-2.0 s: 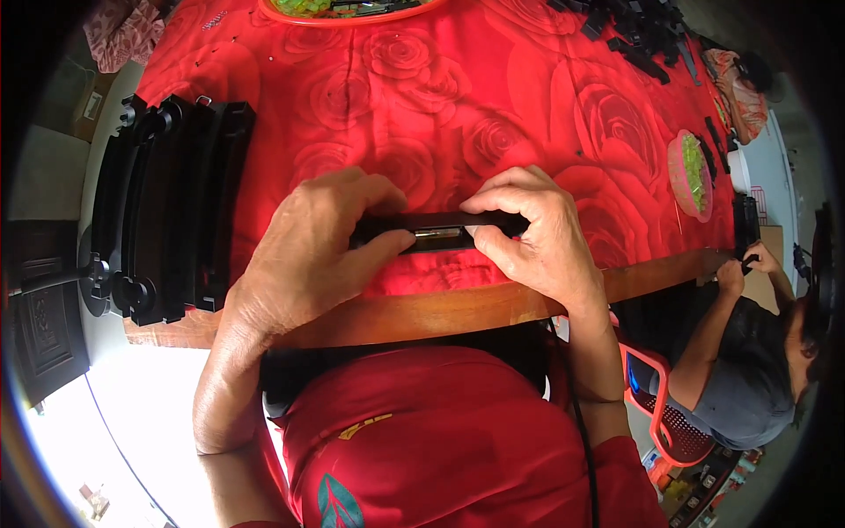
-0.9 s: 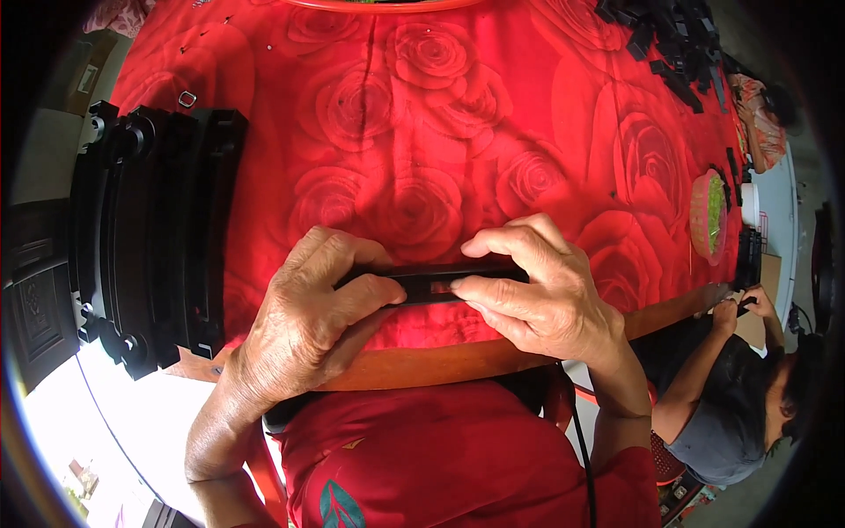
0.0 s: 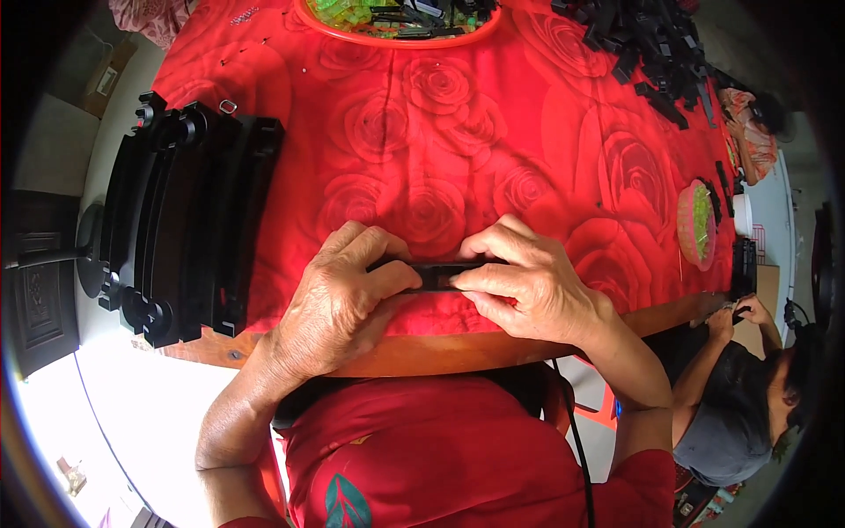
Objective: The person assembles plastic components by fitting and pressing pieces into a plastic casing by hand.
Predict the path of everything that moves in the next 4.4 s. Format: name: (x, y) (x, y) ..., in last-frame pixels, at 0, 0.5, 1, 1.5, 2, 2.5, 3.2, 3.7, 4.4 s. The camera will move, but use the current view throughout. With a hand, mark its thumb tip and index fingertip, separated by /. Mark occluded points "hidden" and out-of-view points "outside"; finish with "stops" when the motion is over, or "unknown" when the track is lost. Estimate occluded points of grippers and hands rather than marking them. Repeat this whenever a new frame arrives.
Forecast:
long black plastic casing: (438, 276) (440, 268) (441, 270) (438, 267) (423, 261) (439, 271) (441, 279) (447, 276) (431, 337)
left hand: (399, 300)/(412, 281) (413, 293)/(420, 276) (414, 294)/(420, 274) (411, 290)/(416, 273) (395, 287)/(397, 274) (404, 291)/(417, 275) (404, 295)/(416, 286) (405, 293)/(421, 277) (418, 361)/(416, 333)
right hand: (475, 288)/(461, 281) (472, 285)/(458, 277) (469, 288)/(460, 274) (463, 287)/(458, 276) (465, 288)/(456, 273) (468, 286)/(464, 277) (469, 292)/(464, 284) (475, 290)/(469, 279) (471, 351)/(454, 344)

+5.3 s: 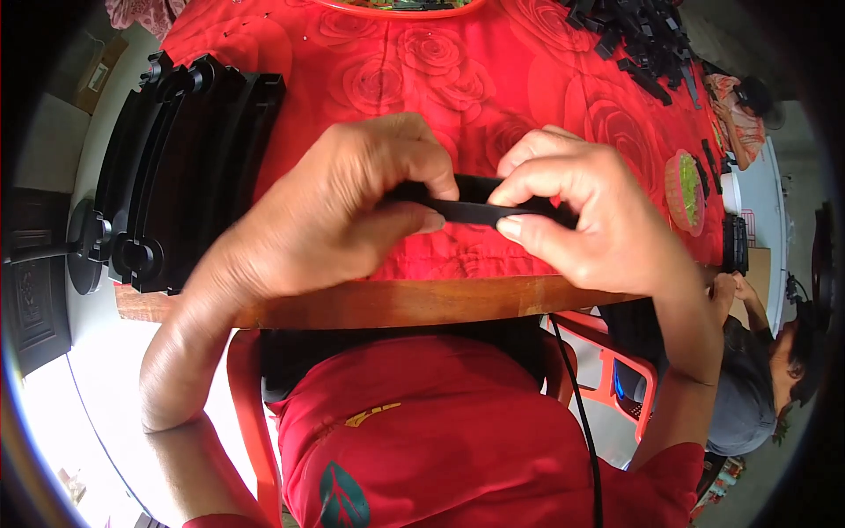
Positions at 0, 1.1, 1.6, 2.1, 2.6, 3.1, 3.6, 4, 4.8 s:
long black plastic casing: (470, 202) (454, 221) (452, 225) (455, 221) (448, 224) (450, 220) (455, 221) (455, 222) (452, 235)
left hand: (423, 227)/(441, 206) (411, 240)/(428, 228) (411, 244)/(434, 230) (415, 239)/(432, 228) (408, 247)/(425, 228) (412, 240)/(432, 225) (421, 244)/(447, 227) (420, 242)/(441, 228) (415, 263)/(429, 242)
right hand: (505, 238)/(504, 223) (479, 237)/(478, 232) (479, 241)/(470, 234) (480, 235)/(473, 230) (476, 237)/(473, 231) (474, 236)/(472, 229) (475, 241)/(470, 233) (474, 239)/(474, 231) outside

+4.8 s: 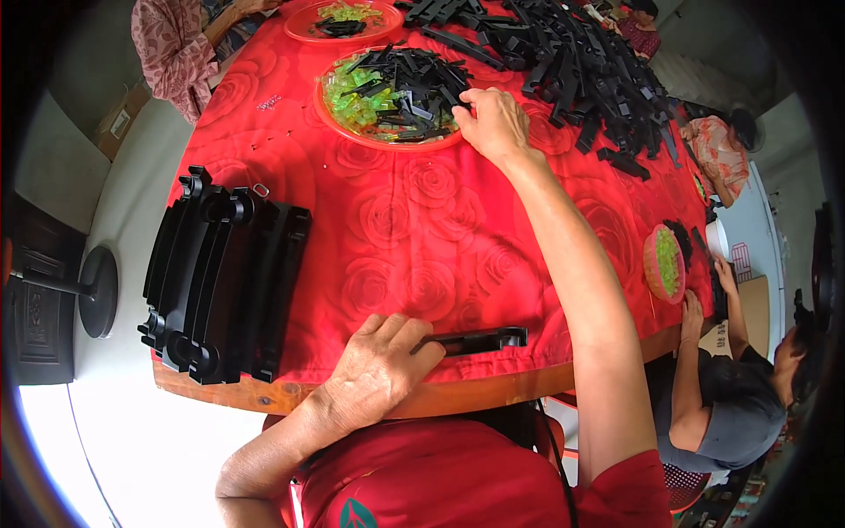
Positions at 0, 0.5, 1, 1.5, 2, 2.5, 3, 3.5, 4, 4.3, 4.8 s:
long black plastic casing: (449, 345) (451, 346) (453, 339) (449, 341) (438, 344) (437, 352) (437, 352) (447, 368) (458, 369) (468, 364) (475, 355)
small black plastic strip: (454, 100) (457, 105) (468, 261) (459, 344) (469, 341) (450, 354) (451, 355) (459, 369) (471, 376) (479, 372) (479, 364)
left hand: (420, 367)/(431, 351) (419, 373)/(431, 355) (430, 364)/(433, 350) (445, 348)/(432, 338) (406, 363)/(409, 325) (397, 379)/(417, 334) (408, 379)/(417, 334) (439, 400)/(434, 351) (426, 388)/(446, 361) (434, 383)/(457, 352) (442, 374)/(457, 346)
right hand: (454, 110)/(463, 100) (458, 112)/(462, 105) (490, 256)/(489, 254) (477, 340)/(477, 335) (490, 338)/(486, 331) (470, 357)/(468, 345) (473, 353)/(471, 338) (478, 364)/(481, 344) (494, 371)/(496, 353) (500, 370)/(499, 355) (499, 360)/(501, 335)

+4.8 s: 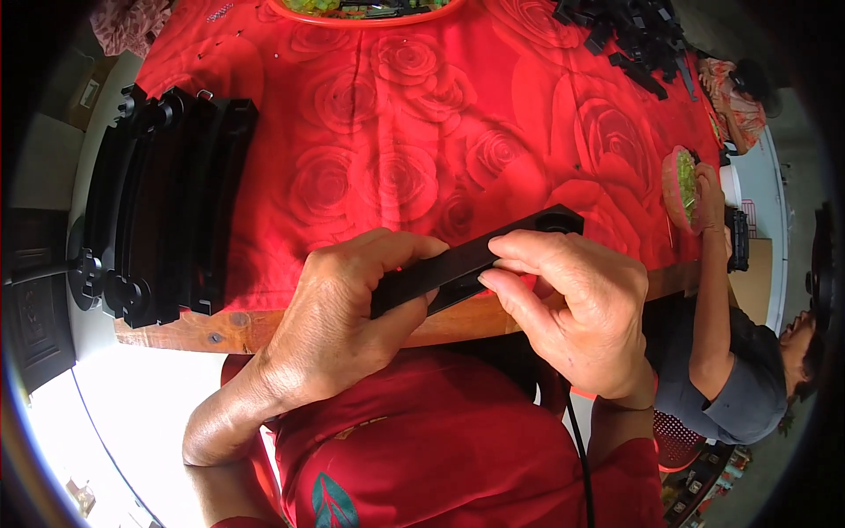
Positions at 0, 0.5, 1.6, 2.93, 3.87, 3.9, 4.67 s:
left hand: (421, 293)/(441, 254) (433, 290)/(456, 254) (439, 288)/(453, 265) (439, 288)/(448, 271) (435, 288)/(444, 276) (435, 288)/(444, 276) (434, 287)/(443, 268)
right hand: (497, 275)/(500, 239) (509, 268)/(523, 225) (509, 269)/(534, 212) (483, 273)/(467, 254) (481, 269)/(471, 260) (481, 269)/(472, 261) (478, 260)/(474, 257)

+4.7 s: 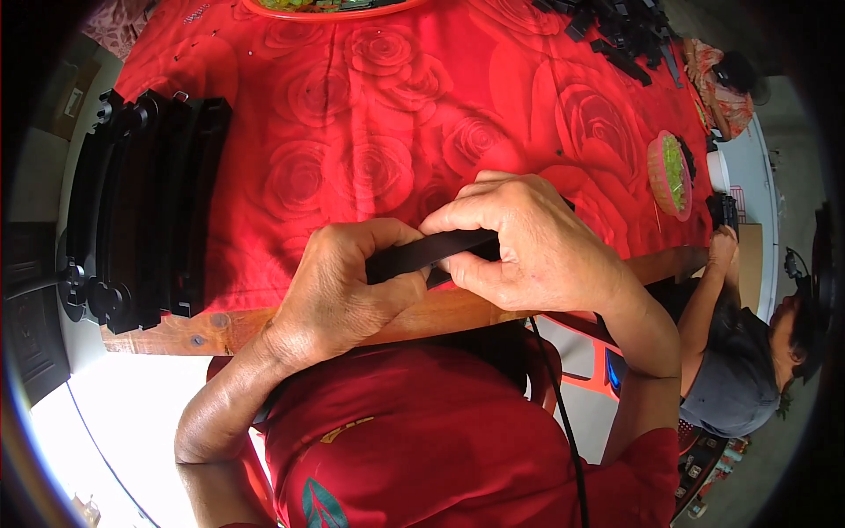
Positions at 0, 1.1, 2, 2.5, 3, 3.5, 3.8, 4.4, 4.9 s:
long black plastic casing: (444, 249) (441, 247) (439, 245) (441, 240) (450, 223) stops
small black plastic strip: hidden hidden hidden (447, 247) (457, 233) (478, 234) (467, 243) (451, 244) (452, 241)
left hand: (413, 280)/(422, 260) (415, 271)/(427, 255) (419, 274)/(428, 260) (417, 269)/(425, 259) (417, 259)/(423, 248) (422, 271)/(429, 251) (420, 269)/(431, 248) (409, 268)/(422, 246) (406, 267)/(414, 242)
right hand: (456, 250)/(452, 247) (467, 261)/(444, 243) (468, 256)/(440, 238) (473, 253)/(474, 226) (484, 238)/(493, 212) (508, 234)/(512, 215) (494, 243)/(499, 227) (481, 239)/(488, 222) (486, 237)/(493, 216)

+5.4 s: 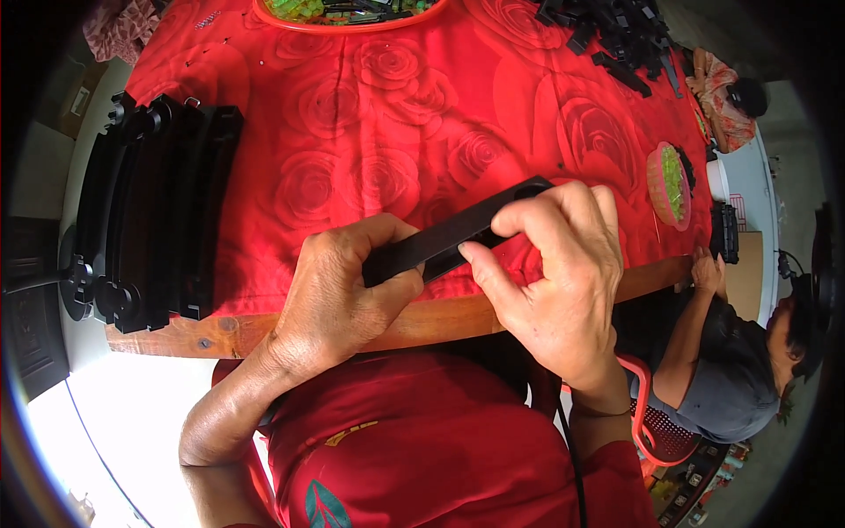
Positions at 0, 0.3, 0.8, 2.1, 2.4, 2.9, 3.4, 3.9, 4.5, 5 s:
long black plastic casing: (452, 236) (447, 250) (439, 256) (440, 262) (439, 265) (438, 266) (444, 256) (444, 261) (440, 268) (438, 271)
left hand: (407, 274)/(415, 252) (407, 278)/(413, 260) (410, 278)/(414, 266) (416, 288)/(417, 271) (417, 288)/(417, 272) (408, 288)/(414, 272) (399, 282)/(408, 268) (397, 288)/(406, 274) (398, 292)/(404, 274) (422, 302)/(408, 276)
right hand: (492, 245)/(495, 210) (463, 252)/(454, 224) (458, 263)/(451, 248) (461, 273)/(448, 259) (460, 277)/(447, 263) (459, 275)/(444, 262) (501, 260)/(482, 209) (484, 259)/(471, 235) (481, 263)/(467, 242) (478, 270)/(463, 248)

